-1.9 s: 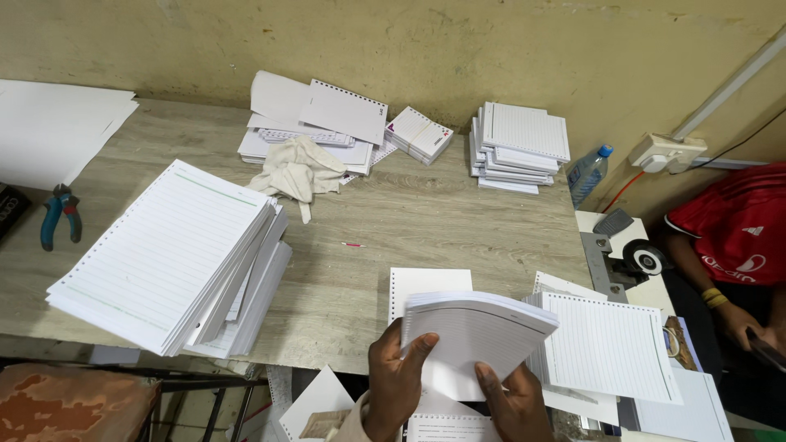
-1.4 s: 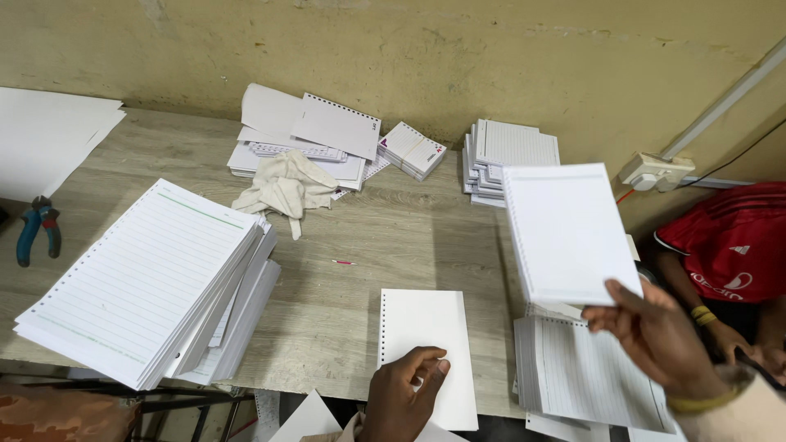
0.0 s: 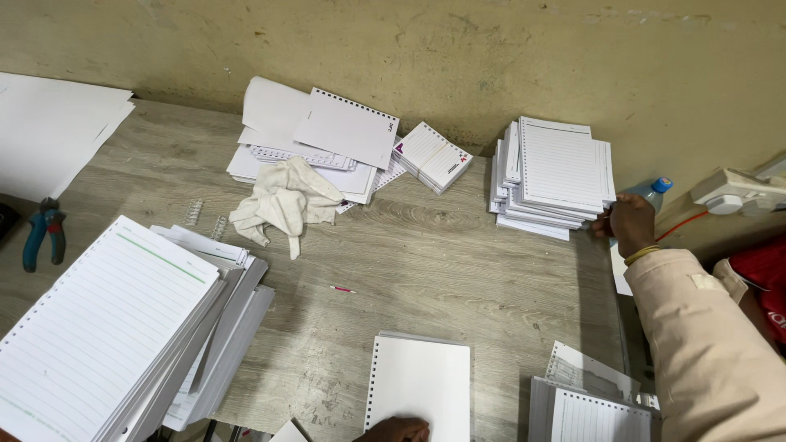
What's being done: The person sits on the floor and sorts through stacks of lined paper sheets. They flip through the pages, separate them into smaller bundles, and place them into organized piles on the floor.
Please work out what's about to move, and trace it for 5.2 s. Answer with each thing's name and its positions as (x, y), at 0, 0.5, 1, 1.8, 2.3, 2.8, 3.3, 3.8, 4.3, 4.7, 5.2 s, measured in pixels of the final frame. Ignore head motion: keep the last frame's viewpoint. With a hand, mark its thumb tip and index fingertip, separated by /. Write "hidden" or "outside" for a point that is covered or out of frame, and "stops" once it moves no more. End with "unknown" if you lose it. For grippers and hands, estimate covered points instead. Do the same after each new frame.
bundle of lined punched sheets: hidden hidden hidden (406, 432) (406, 432) (406, 432) (408, 441) outside outside outside outside
blank white punched sheet: (420, 388) (420, 388) (420, 388) (410, 418) outside hidden hidden hidden hidden hidden hidden
right hand: (622, 217)/(609, 206) (634, 212)/(626, 206) outside outside outside outside outside outside outside outside/(473, 439) outside

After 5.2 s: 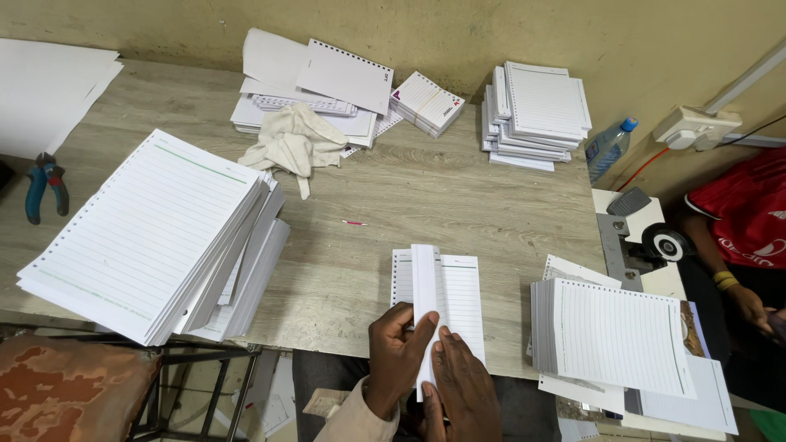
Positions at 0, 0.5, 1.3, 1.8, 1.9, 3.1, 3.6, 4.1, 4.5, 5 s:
bundle of lined punched sheets: (430, 319) (427, 319) (443, 319) (482, 332) (477, 331) (635, 119) (564, 73) (549, 85) stops
left hand: (434, 317)/(418, 347) (421, 318)/(413, 345) (435, 328)/(443, 301) (439, 340)/(442, 319) (441, 346)/(439, 321) (446, 330)/(449, 323) (450, 358)/(450, 356) (435, 340)/(450, 332) (472, 397)/(466, 357) (453, 391)/(454, 379)
right hand: (428, 388)/(437, 348) (477, 375)/(484, 333) (468, 332)/(453, 305) (500, 351)/(500, 344) (491, 354)/(503, 376) (687, 154)/(678, 150) (596, 103)/(610, 106) (594, 105)/(599, 101) (631, 176)/(624, 170) outside/(548, 434)

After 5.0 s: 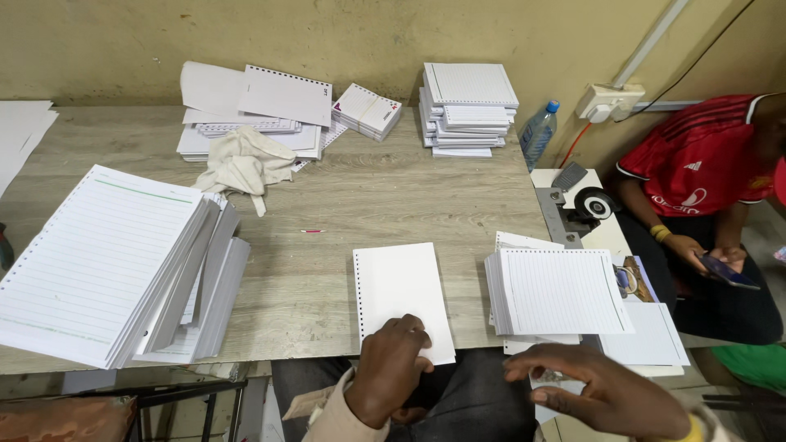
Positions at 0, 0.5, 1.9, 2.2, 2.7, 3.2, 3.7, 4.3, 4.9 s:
bundle of lined punched sheets: hidden (405, 301) (397, 306) (395, 304) (386, 310) (388, 311) (409, 315) (432, 302) (507, 216)
blank white punched sheet: (402, 303) hidden (398, 350) stops
right hand: (532, 398)/(506, 381) (501, 339)/(486, 337) (449, 351)/(445, 328) (421, 358)/(423, 320) (404, 376)/(408, 327) (434, 341)/(447, 302) (442, 323)/(428, 297) (447, 324)/(455, 299) (552, 245)/(538, 245)

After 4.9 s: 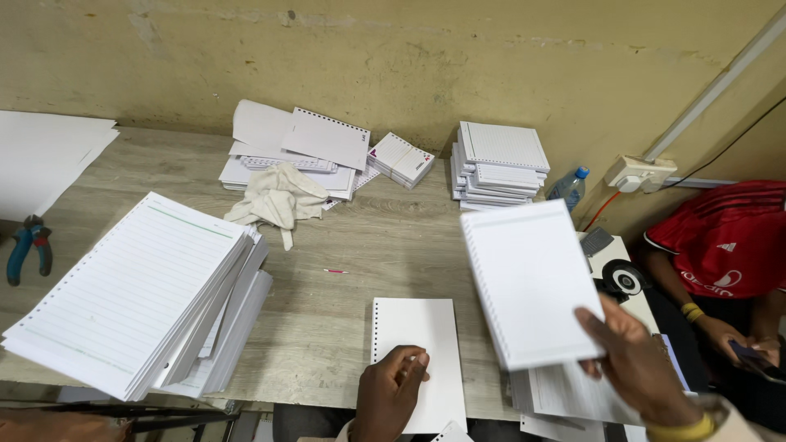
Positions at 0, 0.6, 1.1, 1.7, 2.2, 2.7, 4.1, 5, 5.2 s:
bundle of lined punched sheets: (534, 285) (519, 140) (505, 149) stops
bundle of lined punched sheets: hidden hidden hidden hidden (441, 406) (441, 406) (413, 364) (403, 365) (402, 366)
blank white punched sheet: (452, 433) (452, 433) (452, 433) (452, 433) outside hidden hidden hidden hidden
blank white punched sheet: (419, 354) (419, 354) (419, 354) (419, 354) (418, 352) outside outside stops
right hand: (579, 319)/(564, 316) (546, 162)/(550, 172) (543, 166)/(542, 175) (580, 422)/(540, 409) outside (516, 436)/(503, 429) (452, 428)/(458, 377) (446, 405)/(437, 373) (431, 411)/(426, 380)

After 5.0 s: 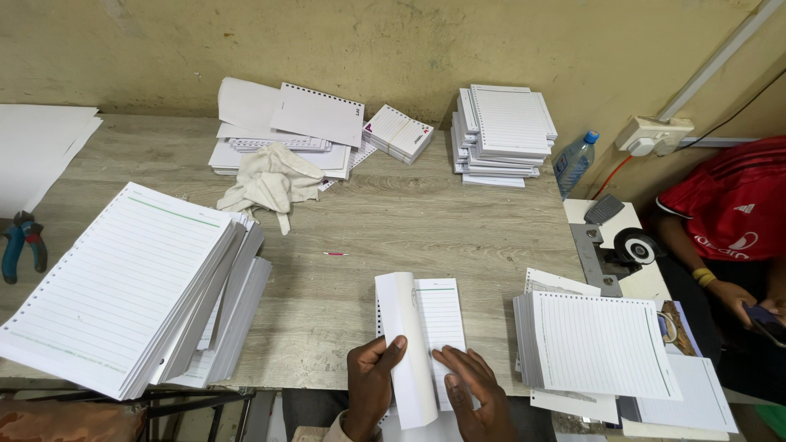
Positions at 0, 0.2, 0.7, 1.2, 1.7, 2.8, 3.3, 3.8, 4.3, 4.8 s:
bundle of lined punched sheets: (408, 347) (407, 349) (408, 352) (427, 368) (450, 353) (617, 160) (519, 90) (512, 107) stops
blank white punched sheet: hidden hidden (417, 305) (417, 305) (417, 305) (417, 305) (417, 305) (417, 305) (417, 305) (418, 341)
left hand: (405, 345)/(383, 378) (406, 344)/(384, 378) (408, 345)/(385, 380) (396, 353)/(366, 323) (419, 363)/(416, 347) (429, 353)/(432, 349) unknown
right hand: (453, 387)/(444, 354) (438, 393)/(433, 362) (455, 371)/(465, 330) (464, 380)/(456, 342) (466, 370)/(464, 351) (677, 194)/(667, 186) (567, 114)/(568, 115) (584, 143)/(583, 151) (587, 437)/outside (523, 441)/(501, 428)

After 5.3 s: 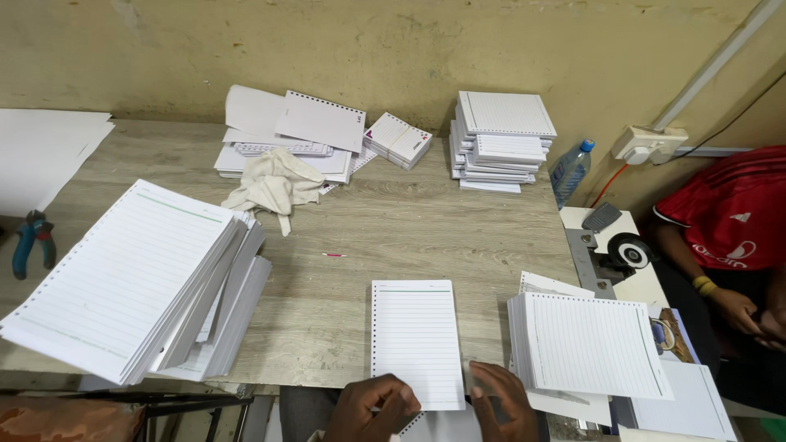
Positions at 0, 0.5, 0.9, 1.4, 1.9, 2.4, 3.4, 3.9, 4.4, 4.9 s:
bundle of lined punched sheets: (416, 344) (416, 344) (416, 344) (416, 344) (416, 344) (415, 319) (409, 318) (408, 330) (410, 345) (400, 332)
blank white punched sheet: (436, 427) (437, 425) (448, 414) (467, 397) (457, 382) stops
left hand: (406, 392)/(416, 417) (434, 441)/(451, 423) (437, 434)/(441, 370) (424, 433)/(436, 420) (424, 386)/(423, 382) (422, 369)/(422, 360) (409, 345)/(397, 374) (405, 345)/(390, 373) (407, 345)/(386, 376) (411, 347)/(400, 374)
right hand: (473, 396)/(471, 374) (457, 410)/(464, 378) (451, 406)/(465, 375) unknown

